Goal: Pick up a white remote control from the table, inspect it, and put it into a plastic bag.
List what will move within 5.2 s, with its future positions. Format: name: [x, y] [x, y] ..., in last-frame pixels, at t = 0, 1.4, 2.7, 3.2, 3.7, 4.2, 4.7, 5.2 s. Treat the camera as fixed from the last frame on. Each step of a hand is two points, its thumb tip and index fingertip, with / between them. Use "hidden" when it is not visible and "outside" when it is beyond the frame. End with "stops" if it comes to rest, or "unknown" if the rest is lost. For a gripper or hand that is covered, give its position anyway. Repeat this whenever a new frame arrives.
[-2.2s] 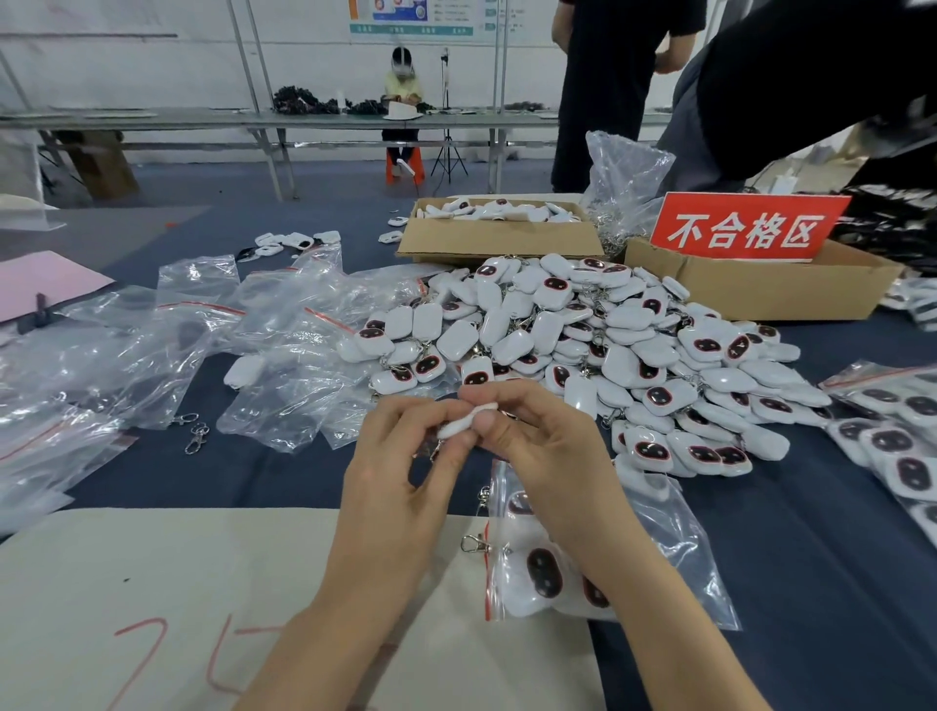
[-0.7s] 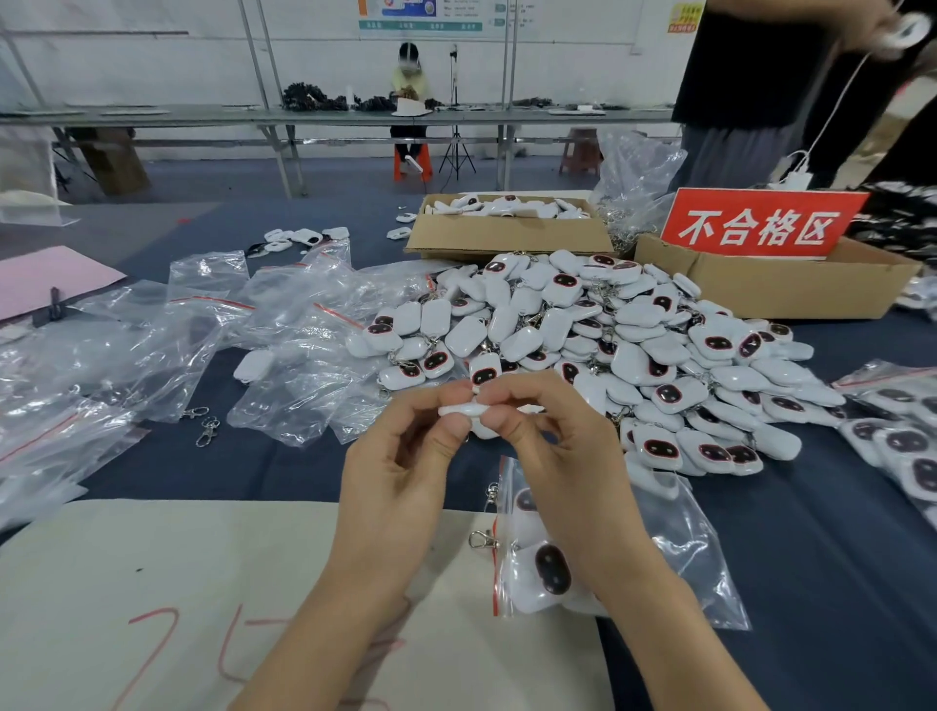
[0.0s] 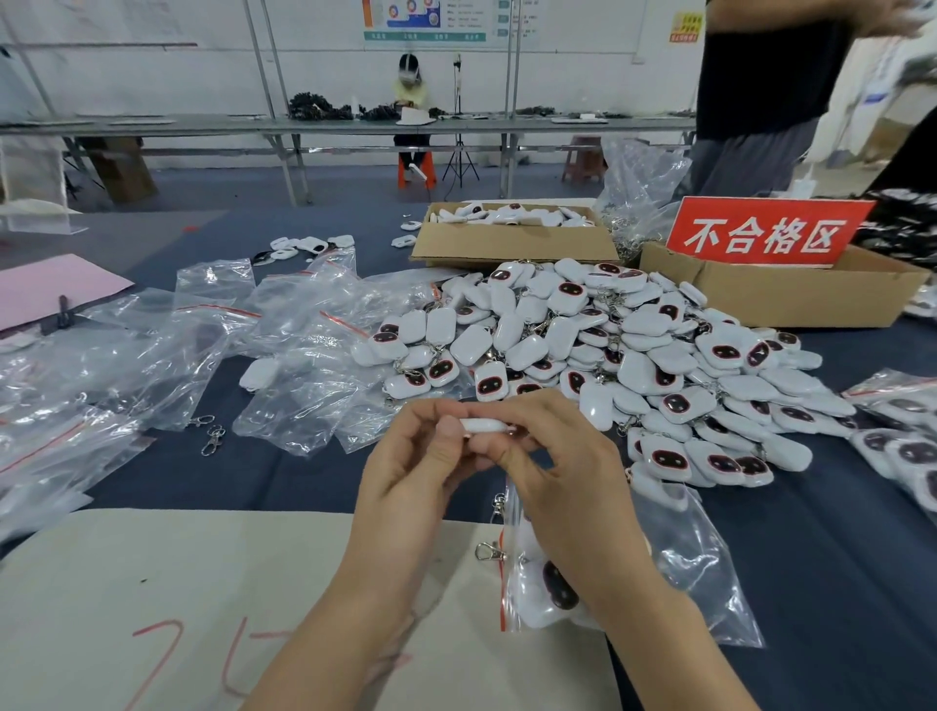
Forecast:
white remote control with keychain clip: [485, 427] [455, 432] [481, 419] [402, 397] [473, 482] [484, 504] [514, 513] [526, 516]
left hand: [453, 419]/[472, 416] [462, 422]/[489, 415] [464, 430]/[459, 424] [397, 410]/[397, 390] [447, 473]/[466, 458] [473, 492]/[482, 480] [497, 504]/[499, 483] [508, 512]/[532, 489]
right hand: [473, 436]/[464, 410] [468, 433]/[478, 428] [500, 432]/[496, 408] [677, 343]/[646, 321] [540, 425]/[524, 415] [520, 461]/[511, 473] [526, 452]/[510, 463] [520, 451]/[507, 462]

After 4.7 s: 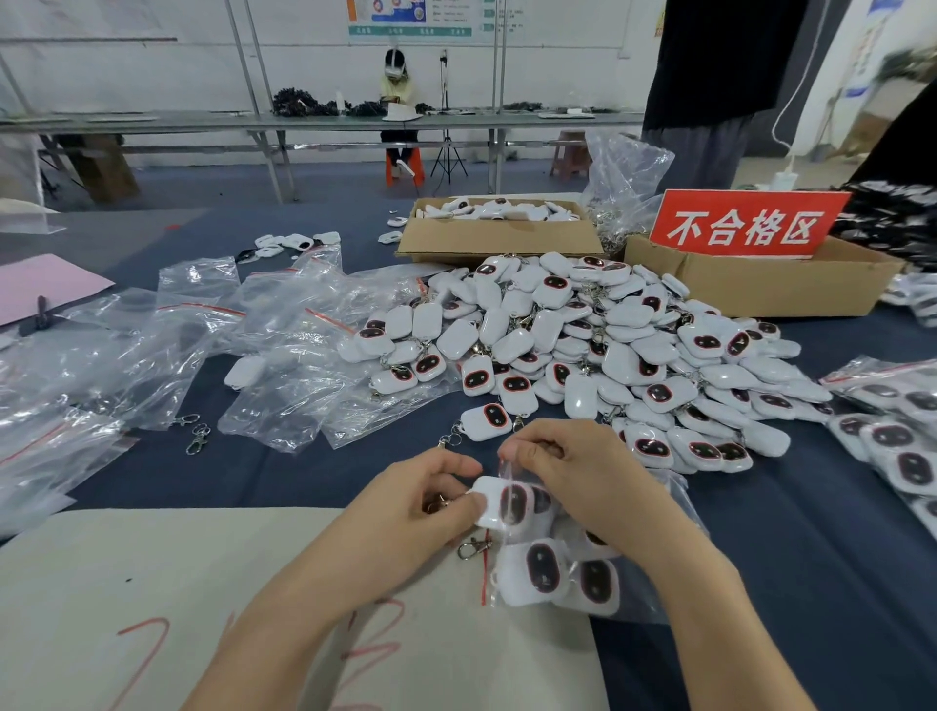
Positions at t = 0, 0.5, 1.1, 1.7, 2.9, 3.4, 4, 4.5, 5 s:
white remote control with keychain clip: [501, 504] [512, 506] [525, 508] stops
left hand: [482, 495]/[485, 474] [494, 503]/[516, 479] [423, 452]/[451, 448] [432, 458]/[457, 442] [443, 425]/[466, 382] [444, 416]/[461, 407] [447, 422]/[463, 413] [464, 440]/[466, 401] [459, 432]/[464, 397]
right hand: [511, 444]/[496, 455] [505, 443]/[492, 454] [631, 379]/[616, 352] [622, 426]/[604, 399] [462, 421]/[448, 397] [467, 419]/[468, 403] [468, 425]/[464, 408] [476, 414]/[474, 401] [478, 412]/[472, 396]

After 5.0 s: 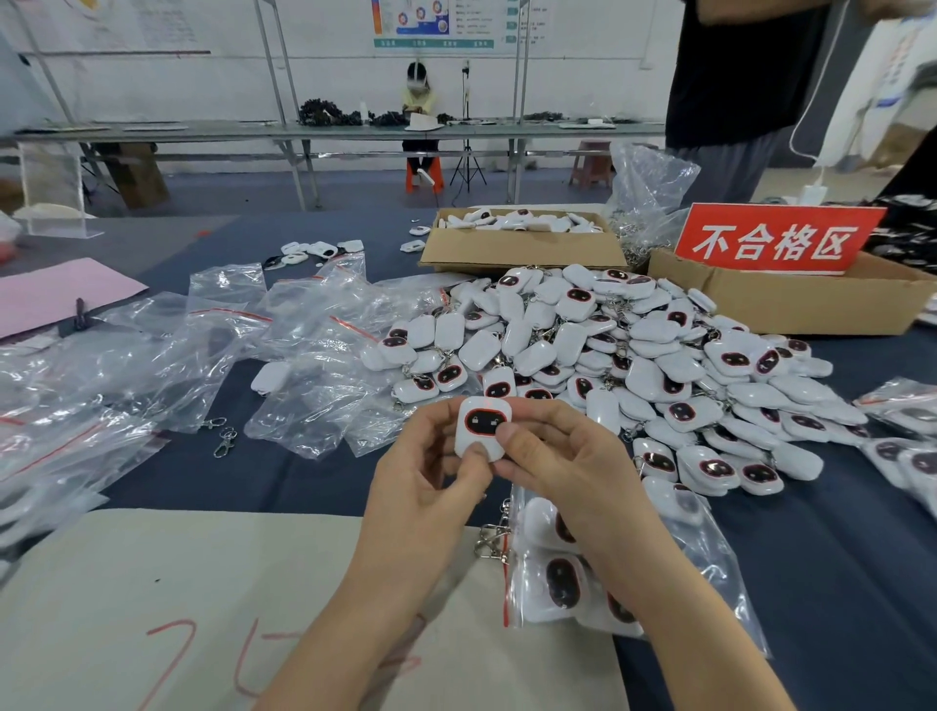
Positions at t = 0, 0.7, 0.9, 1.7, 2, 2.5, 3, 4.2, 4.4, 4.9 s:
white remote control with keychain clip: [483, 428] [493, 427] [489, 429] [470, 429] [482, 422] [479, 425] [481, 428] [413, 422] [411, 427] [478, 520]
left hand: [483, 445]/[490, 411] [483, 438]/[491, 419] [492, 445]/[494, 406] [497, 443]/[484, 419] [464, 421]/[479, 414] [466, 440]/[474, 412] [461, 429]/[460, 384] [394, 409]/[409, 392] [392, 411]/[406, 392] [481, 478]/[493, 495]
right hand: [504, 426]/[497, 410] [520, 421]/[506, 416] [504, 428]/[496, 407] [501, 428]/[493, 411] [491, 437]/[479, 402] [481, 449]/[483, 404] [495, 433]/[498, 408] [541, 408]/[522, 398] [617, 383]/[600, 366] [555, 429]/[532, 418]

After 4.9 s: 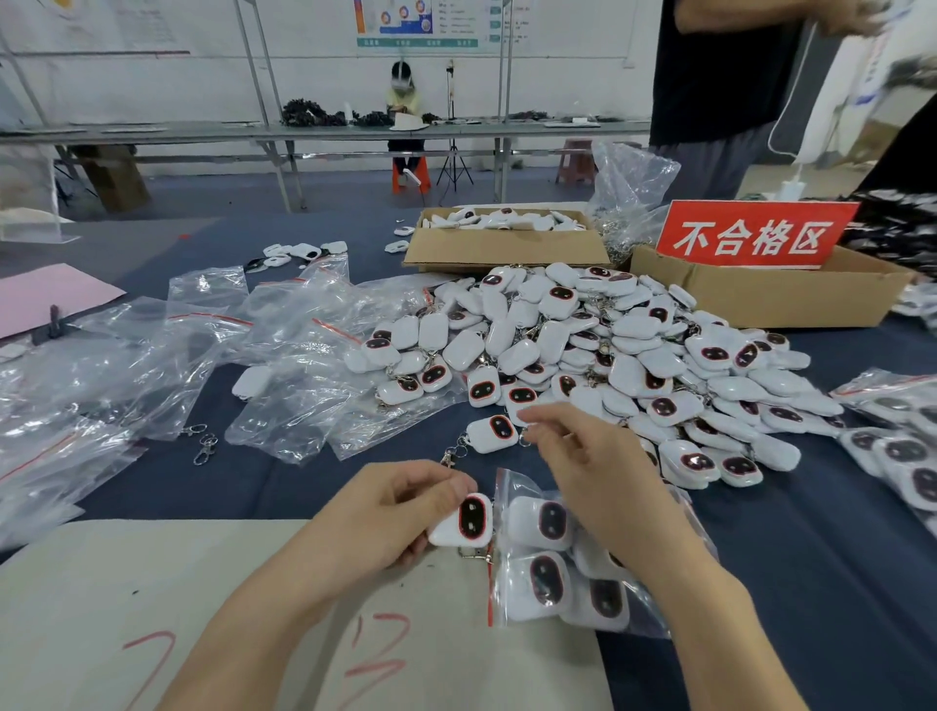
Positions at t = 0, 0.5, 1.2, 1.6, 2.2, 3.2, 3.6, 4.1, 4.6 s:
white remote control with keychain clip: [461, 520] [478, 560] [482, 508] [514, 500] hidden hidden hidden hidden hidden
white remote control with keychain clip: [492, 432] [492, 432] [492, 432] [492, 432] [492, 432] [471, 438] [472, 439] [473, 445] [484, 441]
left hand: [464, 479]/[476, 495] [483, 515]/[488, 529] [475, 481]/[484, 499] [491, 497]/[515, 485] [490, 515]/[526, 430] [493, 447]/[470, 432] [464, 435]/[482, 430] [467, 434]/[471, 445] [489, 456]/[493, 433]
right hand: [537, 427]/[514, 417] [536, 441]/[513, 430] [518, 465]/[500, 468] [520, 467]/[499, 455] [523, 465]/[499, 461] [502, 418]/[481, 401] [486, 432]/[469, 428] [487, 432]/[468, 426] [498, 428]/[479, 428]

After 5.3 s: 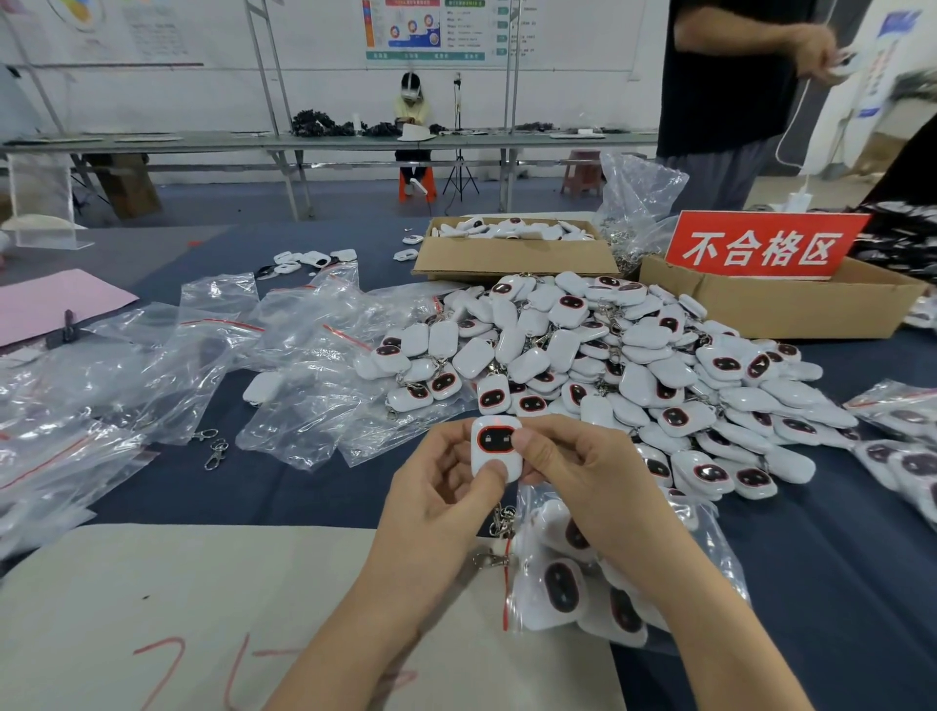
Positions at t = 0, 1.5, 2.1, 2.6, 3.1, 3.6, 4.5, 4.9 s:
white remote control with keychain clip: [496, 447] [491, 454] [484, 453] [484, 443] [484, 450] [489, 457] [465, 451] [501, 523]
left hand: [503, 464]/[505, 438] [472, 449]/[486, 424] [458, 430]/[491, 428] [489, 453]/[496, 428] [476, 451]/[478, 403] [472, 443]/[490, 420] [450, 445]/[473, 449] [481, 490]/[508, 492]
right hand: [513, 431]/[501, 430] [505, 455]/[489, 398] [493, 457]/[486, 436] [505, 446]/[503, 433] [492, 455]/[492, 428] [494, 449]/[495, 435] [690, 356]/[640, 364] [546, 446]/[537, 465]

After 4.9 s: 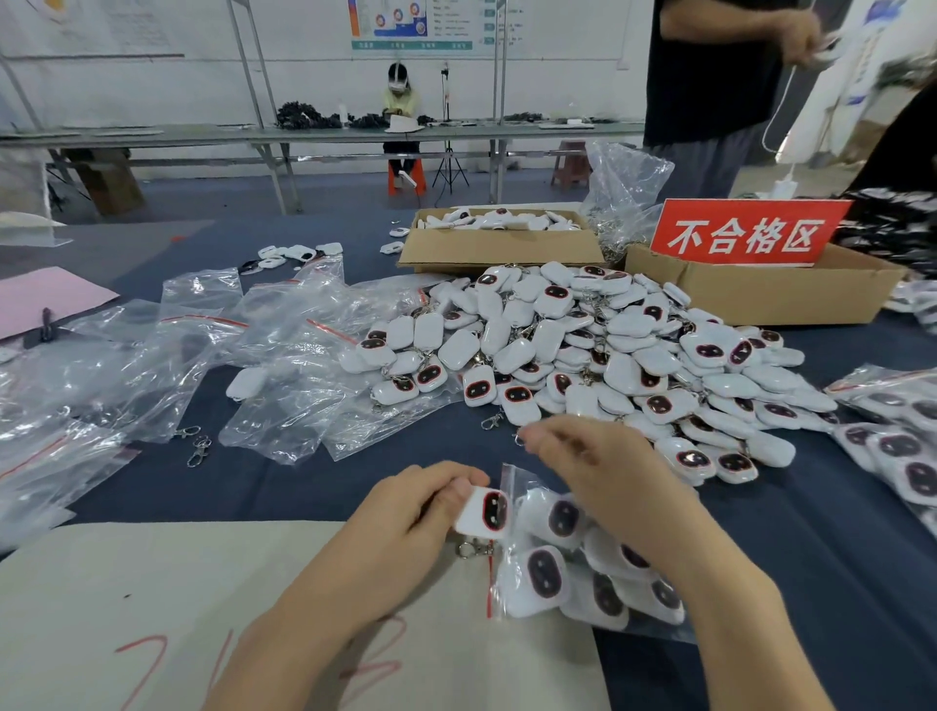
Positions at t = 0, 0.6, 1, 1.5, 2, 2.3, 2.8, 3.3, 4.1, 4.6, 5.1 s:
white remote control with keychain clip: [485, 513] [555, 551] hidden hidden hidden hidden hidden hidden hidden hidden hidden
white remote control with keychain clip: [518, 403] [518, 403] [518, 403] [518, 403] [478, 395] [474, 440] [473, 447] [475, 448] [488, 444] [470, 438] [470, 425]
left hand: [464, 481]/[491, 482] [508, 498]/[523, 468] [522, 557]/[549, 467] [508, 390]/[499, 425] [490, 392]/[495, 370] [482, 450]/[480, 429] [466, 439]/[485, 426] [468, 439]/[490, 426] [498, 453]/[504, 421] [476, 448]/[483, 427] [472, 441]/[468, 425]
right hand: [528, 435]/[520, 455] [518, 459]/[521, 480] [527, 448]/[528, 483] [571, 396]/[549, 404] [556, 391]/[540, 394] [488, 437]/[479, 422] [484, 441]/[479, 426] [483, 443]/[479, 430] [506, 423]/[494, 424] [673, 353]/[643, 340] [691, 355]/[670, 342]

